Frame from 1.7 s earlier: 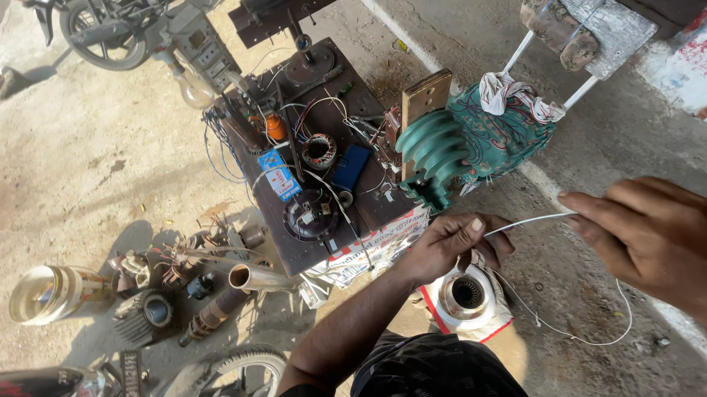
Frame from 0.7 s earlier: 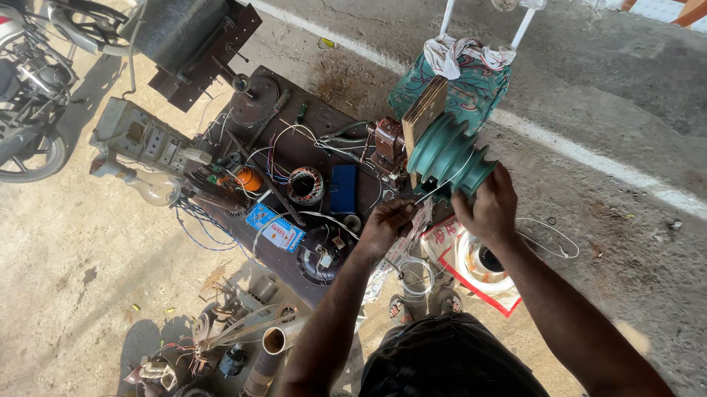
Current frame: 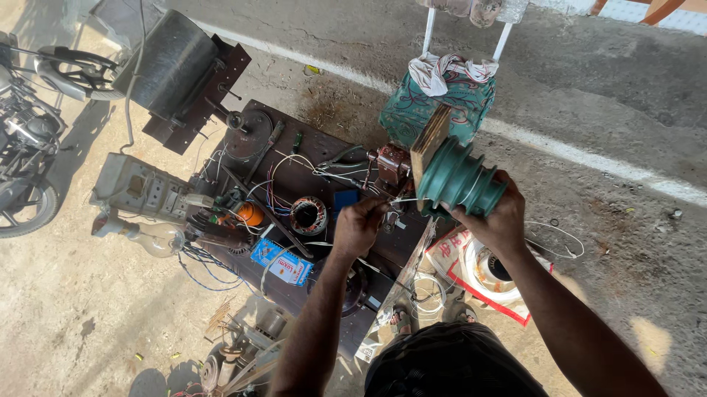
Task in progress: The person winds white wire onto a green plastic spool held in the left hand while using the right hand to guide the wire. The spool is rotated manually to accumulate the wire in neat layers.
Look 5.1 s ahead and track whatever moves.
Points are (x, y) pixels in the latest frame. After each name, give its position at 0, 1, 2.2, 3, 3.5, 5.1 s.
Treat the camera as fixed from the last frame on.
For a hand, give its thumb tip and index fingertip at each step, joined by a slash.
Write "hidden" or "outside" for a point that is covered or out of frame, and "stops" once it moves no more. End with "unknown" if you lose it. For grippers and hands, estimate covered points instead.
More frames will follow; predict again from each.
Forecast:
green stepped spool on wooden board: (453, 176) (457, 177) (441, 167) (437, 166) stops
left hand: (387, 204)/(389, 202) (416, 167)/(418, 167) (429, 160)/(440, 126) (426, 160)/(438, 122) stops
right hand: (448, 206)/(464, 191) (457, 198)/(468, 195) (474, 200)/(473, 197) (440, 241)/(453, 241) (471, 220)/(473, 219) (473, 194)/(476, 194)

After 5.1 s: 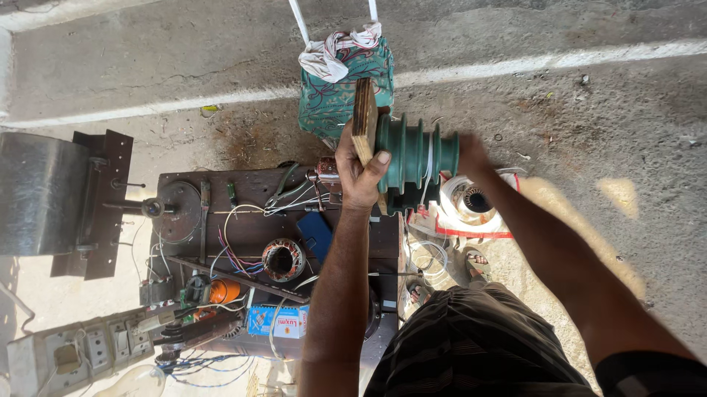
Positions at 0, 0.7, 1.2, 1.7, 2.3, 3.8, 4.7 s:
right hand: (432, 150)/(435, 149) (456, 106)/(457, 86) (443, 188)/(460, 181) (424, 218)/(435, 229) (437, 159)/(439, 166) (442, 122)/(457, 119) (439, 131)/(443, 137)

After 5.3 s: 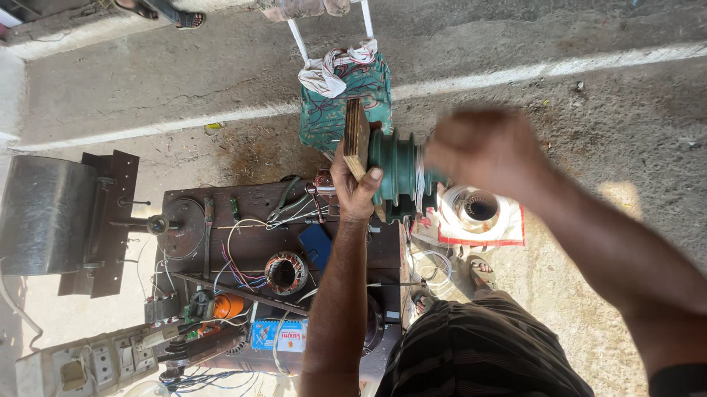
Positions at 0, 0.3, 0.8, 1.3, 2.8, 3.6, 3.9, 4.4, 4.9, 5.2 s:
green stepped spool on wooden board: (392, 168) (392, 166) (392, 165) (393, 164) (388, 157) (397, 149) (396, 153) (397, 164) stops
white wire: (420, 172) (419, 170) (419, 193) (423, 169) (415, 170) (426, 153) (427, 160) (425, 169) stops
right hand: (431, 158)/(447, 158) (429, 180)/(437, 180) (433, 172)/(436, 169) (426, 224)/(435, 230) (439, 193)/(440, 194) (436, 220)/(443, 227) (431, 248)/(435, 244) (435, 111)/(453, 109) (429, 222)/(433, 225) (445, 242)/(452, 241)

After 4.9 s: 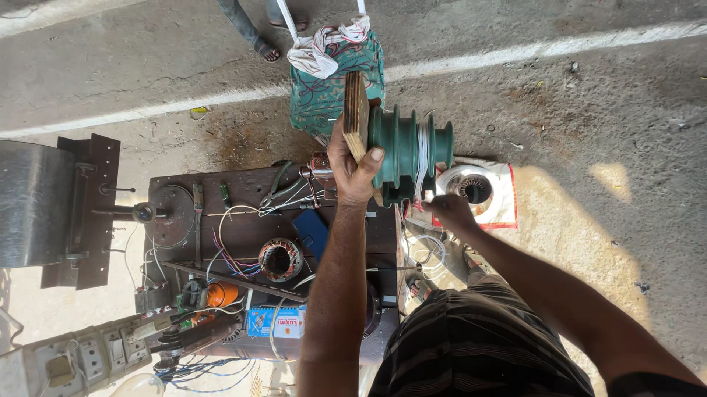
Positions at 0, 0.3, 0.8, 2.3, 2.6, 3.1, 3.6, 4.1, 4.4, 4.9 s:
white wire: (422, 154) (425, 155) (420, 156) (415, 163) (410, 167) (422, 181) (410, 166) (421, 167) (405, 162) (421, 164)
left hand: (379, 153)/(360, 104) (382, 151)/(364, 106) (380, 156)/(361, 110) (378, 163)/(358, 114) (376, 163)/(360, 121) (375, 161)/(358, 123) (376, 164)/(360, 119) (373, 161)/(357, 122) (371, 162)/(350, 124) (378, 165)/(360, 125)
right hand: (424, 209)/(428, 211) (443, 228)/(450, 227) (428, 133)/(433, 138) (420, 141)/(418, 142) (419, 215)/(421, 218) (422, 153)/(431, 148) (419, 201)/(418, 205) (427, 138)/(441, 138) (422, 141)/(426, 142) (429, 235)/(435, 235)

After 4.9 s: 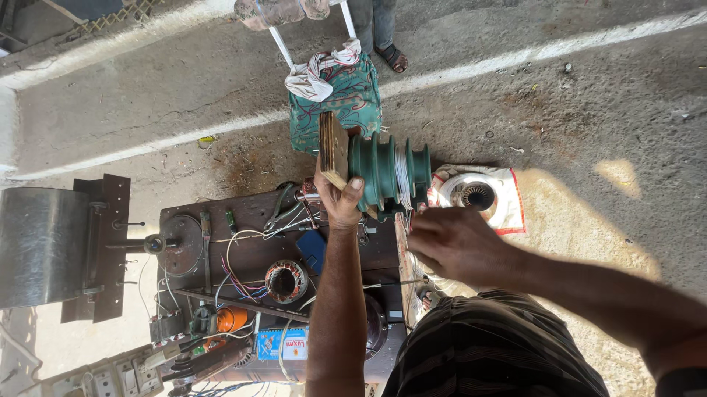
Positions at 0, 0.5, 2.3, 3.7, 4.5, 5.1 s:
right hand: (415, 243)/(421, 243) (416, 175)/(418, 177) (424, 159)/(430, 159) (422, 238)/(430, 238) (415, 250)/(423, 250) (411, 127)/(421, 130)

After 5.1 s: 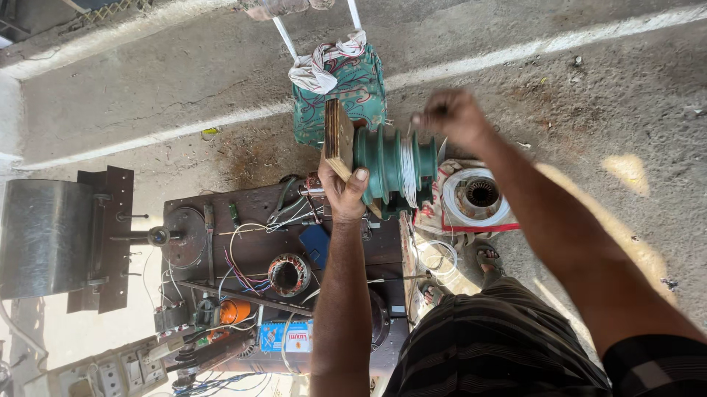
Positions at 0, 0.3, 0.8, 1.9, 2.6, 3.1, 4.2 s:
right hand: (415, 122)/(425, 125) (418, 216)/(428, 226) (412, 112)/(435, 102) (422, 164)/(422, 163) (409, 98)/(433, 94) (418, 249)/(428, 248) (418, 185)/(429, 184)

